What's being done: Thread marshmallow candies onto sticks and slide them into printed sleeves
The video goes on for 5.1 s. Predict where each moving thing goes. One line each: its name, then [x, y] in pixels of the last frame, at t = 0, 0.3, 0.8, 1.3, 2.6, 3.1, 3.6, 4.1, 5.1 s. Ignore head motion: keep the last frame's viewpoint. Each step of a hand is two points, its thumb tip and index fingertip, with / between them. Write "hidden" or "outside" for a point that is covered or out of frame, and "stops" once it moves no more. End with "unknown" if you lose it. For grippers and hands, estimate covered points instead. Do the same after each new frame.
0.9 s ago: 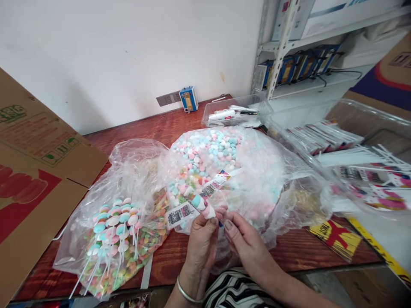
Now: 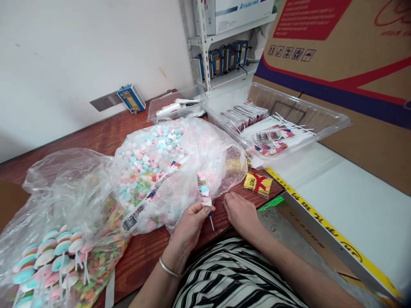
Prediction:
marshmallow skewer in printed sleeve: [205, 192] [195, 186] [203, 185] [190, 180] [182, 175] [178, 176] [178, 191] [166, 199] hidden
gold twist tie: hidden hidden [192, 194] [188, 197] [177, 193] [177, 194] hidden hidden hidden
left hand: [215, 207]/[216, 209] [199, 200]/[204, 204] [185, 202]/[192, 195] [185, 196]/[187, 201] [175, 196]/[179, 185] [176, 195]/[181, 187] [174, 217]/[189, 209] [146, 232]/[173, 189] unknown
right hand: [227, 201]/[225, 205] [234, 209]/[236, 216] [199, 202]/[201, 209] [191, 197]/[193, 202] [179, 193]/[178, 190] [177, 192]/[181, 198] [184, 194]/[177, 197] [179, 211]/[179, 219] [162, 167]/[160, 169]

